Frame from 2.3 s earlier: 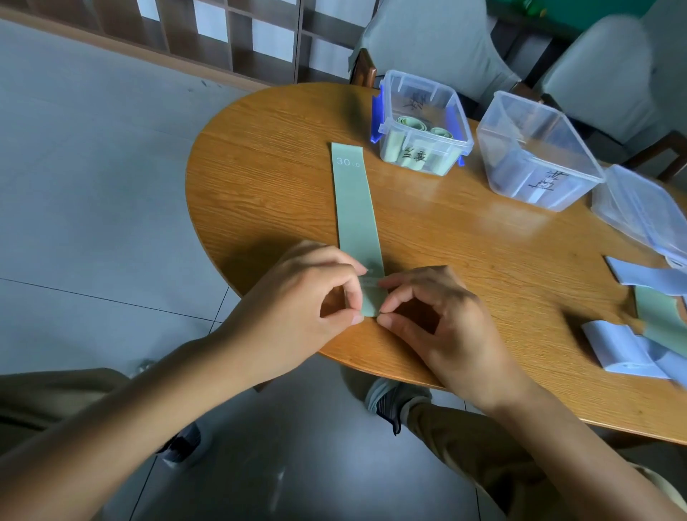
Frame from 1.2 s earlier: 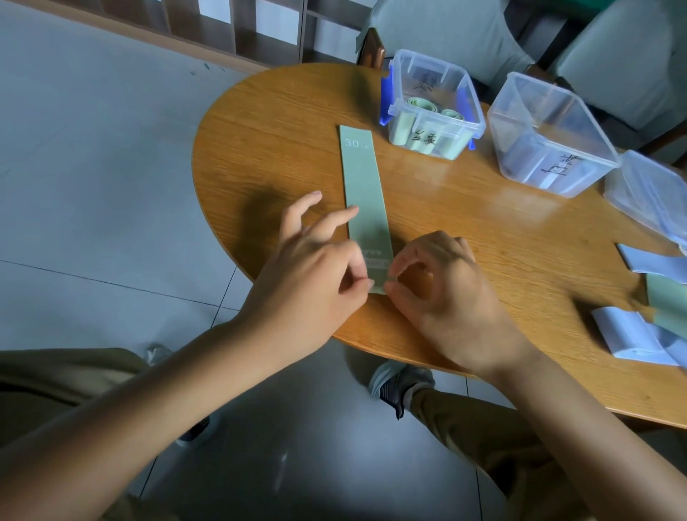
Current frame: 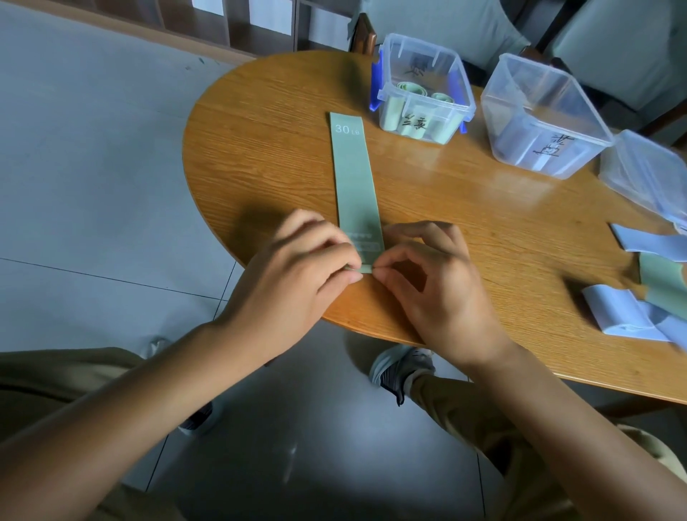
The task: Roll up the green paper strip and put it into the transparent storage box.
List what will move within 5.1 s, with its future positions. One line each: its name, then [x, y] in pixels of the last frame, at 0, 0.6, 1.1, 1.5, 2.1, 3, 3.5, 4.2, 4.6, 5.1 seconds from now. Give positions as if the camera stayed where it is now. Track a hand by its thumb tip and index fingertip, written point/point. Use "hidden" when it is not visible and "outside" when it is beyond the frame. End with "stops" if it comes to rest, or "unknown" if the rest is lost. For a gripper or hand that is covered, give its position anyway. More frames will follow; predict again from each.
green paper strip: [356, 193] [356, 190] [355, 176] [357, 156] [340, 154] [354, 167] [356, 183] [356, 184] [352, 186] [350, 179]
left hand: [356, 267]/[346, 269] [360, 255]/[351, 261] [350, 213]/[343, 195] [350, 176]/[347, 166] [314, 177]/[328, 165] [342, 203]/[346, 188] [343, 224]/[348, 207] [333, 232]/[332, 187] [320, 239]/[336, 192] [317, 245]/[340, 212]
right hand: [381, 269]/[380, 268] [379, 249]/[378, 249] [375, 214]/[370, 204] [365, 182]/[366, 164] [371, 155]/[359, 118] [403, 184]/[400, 170] [393, 227]/[396, 205] [381, 236]/[393, 203] [383, 262]/[361, 219] [372, 249]/[360, 208]

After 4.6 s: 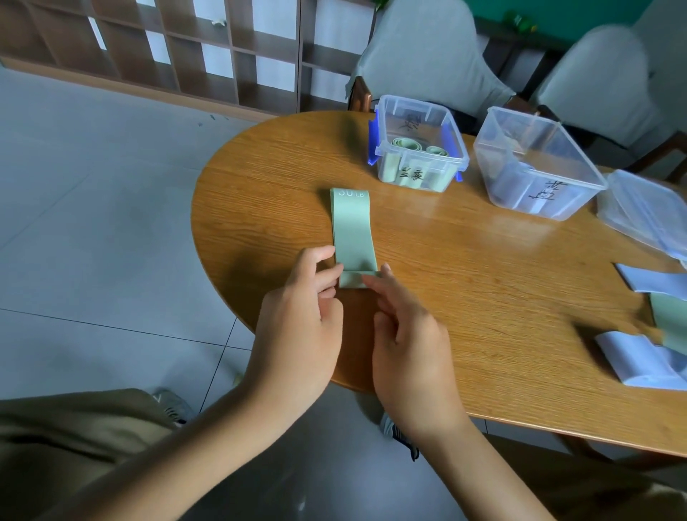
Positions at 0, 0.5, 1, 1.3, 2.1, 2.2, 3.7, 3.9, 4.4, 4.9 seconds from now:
green paper strip: [353, 243] [351, 235] [350, 229] [348, 226] [341, 206] [338, 204] [341, 217] [334, 230] [334, 245] [334, 247]
left hand: [323, 296]/[337, 249] [320, 301]/[342, 267] [322, 288]/[341, 245] [313, 269]/[314, 238] [306, 253]/[306, 240] [307, 252]/[307, 239] [312, 228]/[303, 200] [317, 241]/[310, 216] [328, 260]/[318, 243] [323, 259]/[321, 237]
right hand: [388, 316]/[364, 274] [375, 303]/[362, 262] [355, 306]/[356, 263] [348, 295]/[351, 255] [350, 234]/[342, 188] [351, 236]/[341, 183] [350, 235]/[356, 170] [345, 256]/[356, 181] [340, 274]/[379, 212] [341, 299]/[379, 225]

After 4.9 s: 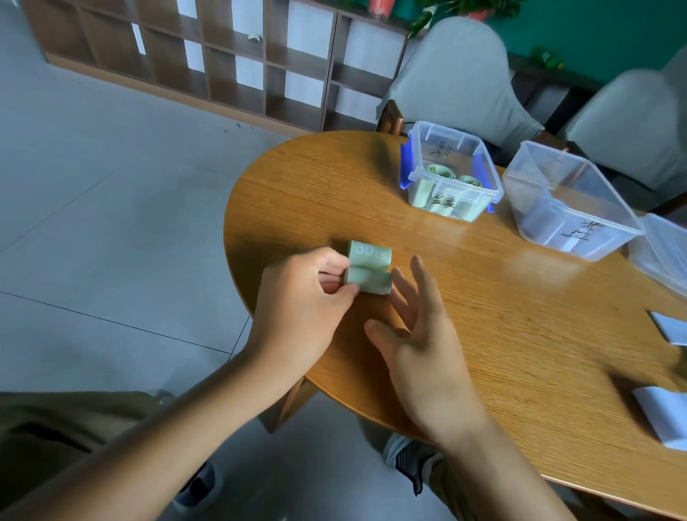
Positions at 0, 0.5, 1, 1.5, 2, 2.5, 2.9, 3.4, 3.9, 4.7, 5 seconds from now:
green paper strip: [368, 272] [371, 270] [368, 269] [364, 261] [361, 249] [362, 243] [365, 241] [364, 232] [364, 228] [416, 218] [424, 222]
left hand: [356, 284]/[355, 261] [344, 297]/[353, 252] [347, 291]/[344, 244] [342, 283]/[328, 237] [344, 262]/[328, 221] [325, 242]/[353, 218] [331, 238]/[359, 218] [324, 229]/[349, 198] [344, 227]/[349, 199] [399, 229]/[402, 205] [408, 230]/[408, 209]
right hand: [370, 326]/[415, 253] [369, 335]/[401, 258] [375, 320]/[380, 269] [365, 296]/[380, 252] [351, 268]/[368, 223] [343, 254]/[354, 216] [363, 258]/[370, 217] [369, 253]/[374, 218] [371, 241]/[371, 217] [432, 227]/[435, 199] [442, 231]/[447, 207]

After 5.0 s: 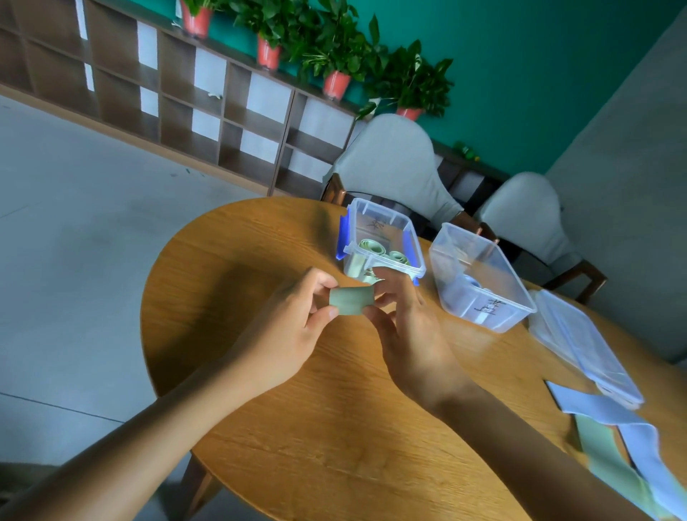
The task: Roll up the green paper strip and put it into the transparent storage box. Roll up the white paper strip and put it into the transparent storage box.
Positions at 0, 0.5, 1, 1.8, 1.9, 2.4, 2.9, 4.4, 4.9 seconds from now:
green paper strip: [352, 300] [375, 252] [374, 213] [364, 222] [363, 222] [365, 229] [367, 232] stops
left hand: [336, 306]/[338, 286] [322, 300]/[318, 289] [317, 300]/[308, 283] [317, 297]/[308, 279] [317, 297]/[308, 278] [320, 299]/[310, 279] [319, 297]/[310, 278] [420, 383]/[412, 369] [428, 409]/[421, 398]
right hand: [368, 309]/[372, 287] [400, 255]/[394, 241] [389, 212]/[393, 196] [370, 227]/[369, 205] [365, 232]/[366, 206] [359, 237]/[362, 215] [382, 231]/[368, 226] [489, 362]/[475, 352] [539, 463]/[537, 447]

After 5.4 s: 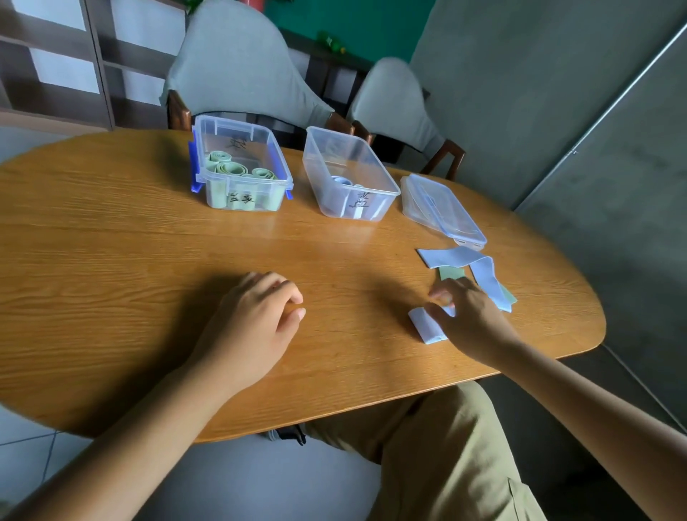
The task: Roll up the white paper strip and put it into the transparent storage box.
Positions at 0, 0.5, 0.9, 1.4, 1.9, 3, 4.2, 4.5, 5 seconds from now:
bluish-white paper strip: [432, 323] [427, 325] [437, 315] [451, 292] [412, 273] [331, 262] [326, 278] stops
left hand: [300, 308]/[298, 302] [294, 308]/[294, 304] [305, 303]/[310, 298] [418, 260]/[423, 252] [400, 197]/[405, 203] [321, 172]/[317, 173] [296, 256]/[304, 259] [310, 309]/[319, 305] [322, 355]/[322, 357]
right hand: [424, 303]/[428, 297] [438, 317]/[439, 310] [439, 293]/[444, 284] [433, 257]/[441, 237] [407, 227]/[403, 214] [342, 299]/[349, 265] [355, 326]/[355, 302] [363, 325]/[365, 313] [351, 356]/[356, 355]

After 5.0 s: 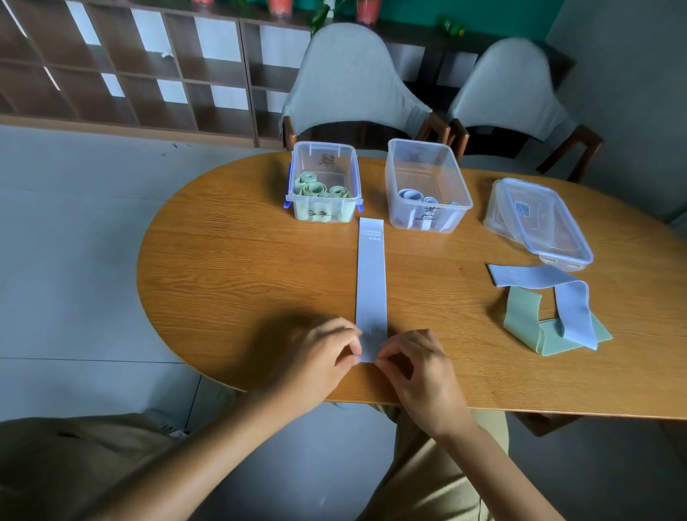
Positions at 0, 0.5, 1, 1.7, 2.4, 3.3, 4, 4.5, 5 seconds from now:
bluish-white paper strip: [371, 290] [372, 289] [372, 287] [372, 287] [372, 287] [372, 285] [372, 279] [373, 261] [375, 245]
left hand: [356, 354]/[354, 356] [362, 361]/[354, 361] [368, 350]/[354, 353] [353, 355]/[356, 347] [362, 351]/[358, 361] [363, 350]/[357, 351] [364, 322]/[355, 315] [360, 290]/[357, 282] [372, 253]/[363, 246]
right hand: [380, 361]/[384, 360] [381, 361]/[385, 360] [381, 354]/[382, 354] [391, 351]/[392, 356] [386, 365]/[380, 363] [384, 348]/[386, 351] [382, 326]/[394, 317] [380, 290]/[394, 279] [385, 258]/[397, 248]

